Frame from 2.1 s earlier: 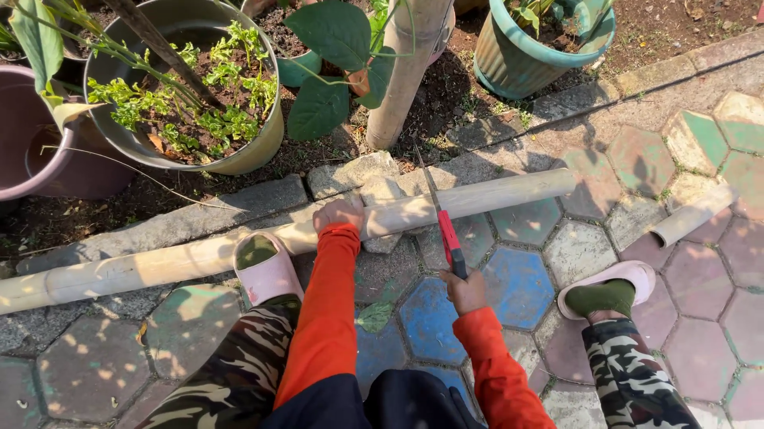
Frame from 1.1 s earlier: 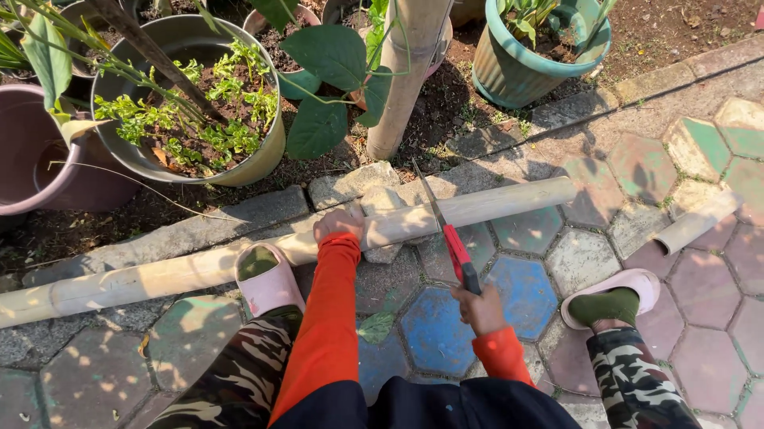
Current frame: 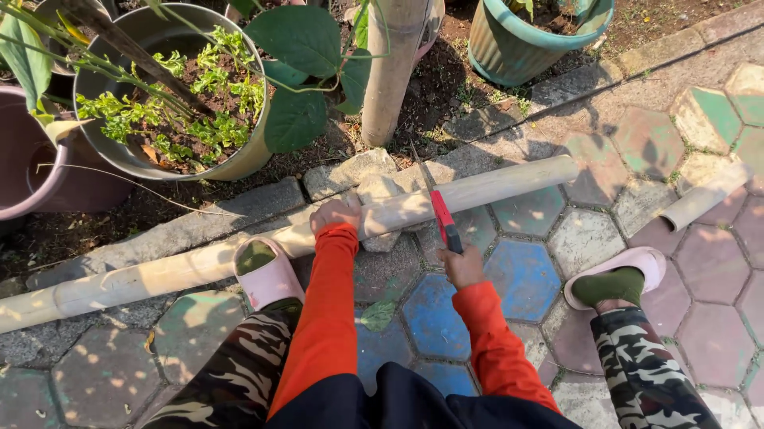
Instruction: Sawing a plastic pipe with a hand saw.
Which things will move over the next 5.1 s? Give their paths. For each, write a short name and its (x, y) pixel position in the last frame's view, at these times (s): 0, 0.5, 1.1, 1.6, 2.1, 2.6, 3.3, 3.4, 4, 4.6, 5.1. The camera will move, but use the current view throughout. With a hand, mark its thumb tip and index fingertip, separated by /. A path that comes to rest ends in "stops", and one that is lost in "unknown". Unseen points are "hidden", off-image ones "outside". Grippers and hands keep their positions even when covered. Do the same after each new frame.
hand saw with red and black handle: (438, 200) (435, 198) (448, 227) (436, 196) (427, 197) (431, 202) (426, 196) (431, 195) (436, 213) (428, 178) (439, 198)
right hand: (442, 252)/(449, 263) (440, 252)/(448, 258) (455, 287)/(460, 293) (441, 253)/(448, 263) (432, 250)/(440, 257) (438, 257)/(441, 260) (432, 249)/(439, 254) (436, 247)/(442, 256) (444, 271)/(450, 282) (434, 222)/(441, 231) (451, 255)/(457, 262)

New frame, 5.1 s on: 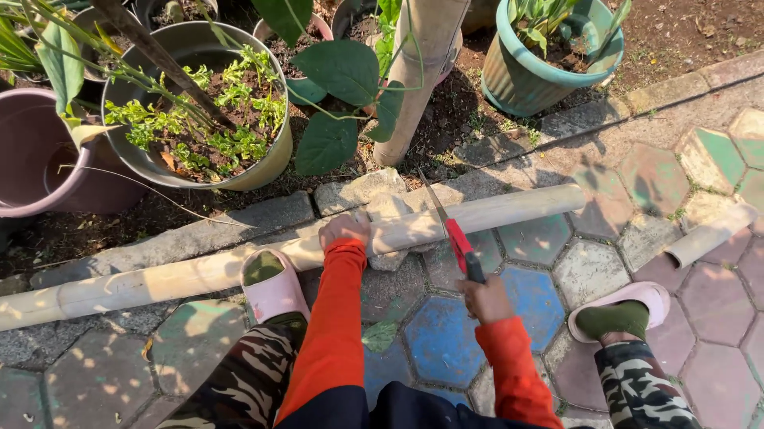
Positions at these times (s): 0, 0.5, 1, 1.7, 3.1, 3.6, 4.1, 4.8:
hand saw with red and black handle: (451, 225) (462, 255) (457, 240) (462, 242) (453, 239) (451, 224) (449, 217) (444, 213)
left hand: (361, 210)/(352, 236) (364, 212)/(354, 238) (363, 211)/(354, 234) (364, 210)/(351, 231) (361, 216)/(345, 229) (360, 214)/(345, 231) (361, 214)/(345, 230) (372, 245)/(357, 221)
right hand: (461, 285)/(467, 293) (467, 307)/(473, 314) (461, 301)/(466, 309) (467, 304)/(472, 309) (454, 291)/(460, 298) (449, 282)/(455, 288) (448, 273)/(455, 280) (439, 267)/(441, 274)

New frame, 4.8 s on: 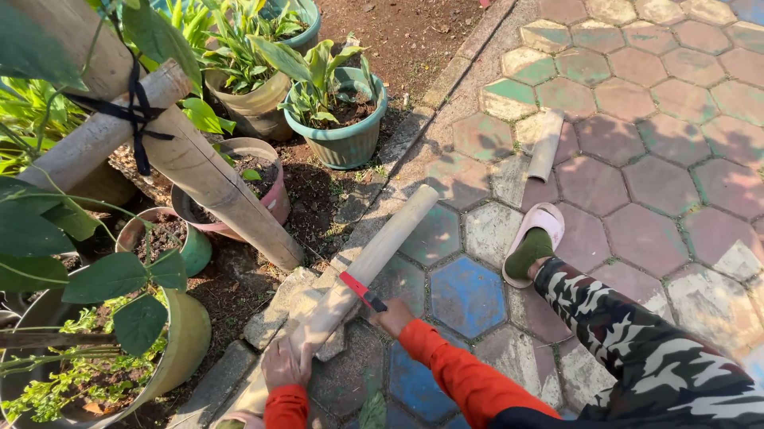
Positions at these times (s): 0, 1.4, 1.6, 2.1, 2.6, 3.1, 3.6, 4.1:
hand saw with red and black handle: (346, 278) (335, 271) (340, 273) (340, 270) (339, 279) (365, 292) (367, 304) (363, 307)
long cream-coloured pipe: (258, 393) (239, 405) (239, 406) (244, 398) (242, 406) (239, 415) (236, 419) (244, 415)
left hand: (308, 345)/(285, 335) (281, 367)/(281, 345) (280, 364)/(280, 342) (301, 328)/(280, 346) (312, 337)/(287, 356) (315, 337)/(289, 350) (314, 340)/(287, 354) (313, 344)/(283, 358)
right hand: (372, 321)/(380, 325) (354, 307)/(370, 313) (360, 310)/(369, 313) (363, 309)/(377, 314) (363, 311)/(379, 317) (398, 333)/(414, 340) (401, 345)/(417, 352) (396, 347)/(415, 356)

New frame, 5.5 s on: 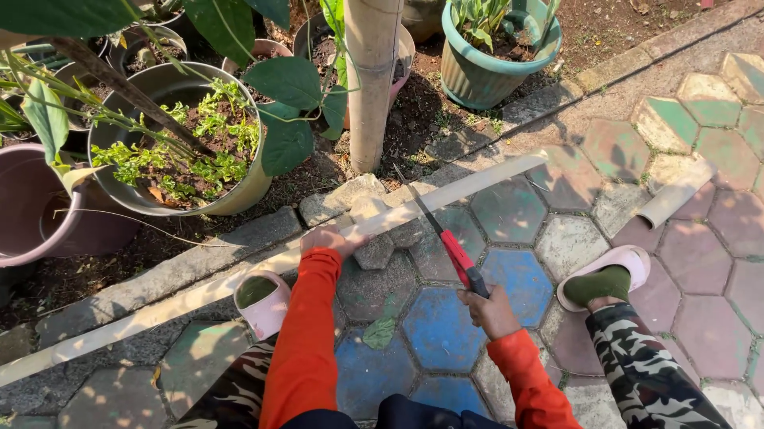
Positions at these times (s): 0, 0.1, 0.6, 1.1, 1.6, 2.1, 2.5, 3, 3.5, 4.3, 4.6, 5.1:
hand saw with red and black handle: (446, 237) (440, 235) (434, 230) (426, 216) (430, 227) (434, 236) (435, 237) (435, 232) (428, 211) (432, 218) (437, 235) (445, 241)
right hand: (461, 291)/(472, 303) (450, 288)/(457, 297) (446, 286)/(453, 292) (435, 272)/(441, 278) (438, 281)/(445, 285) (441, 290)/(445, 293) (444, 289)/(447, 290) (447, 287)/(448, 287) (439, 271)/(443, 274) (455, 280)/(453, 285) (459, 297)/(460, 299) (460, 304)/(466, 309)

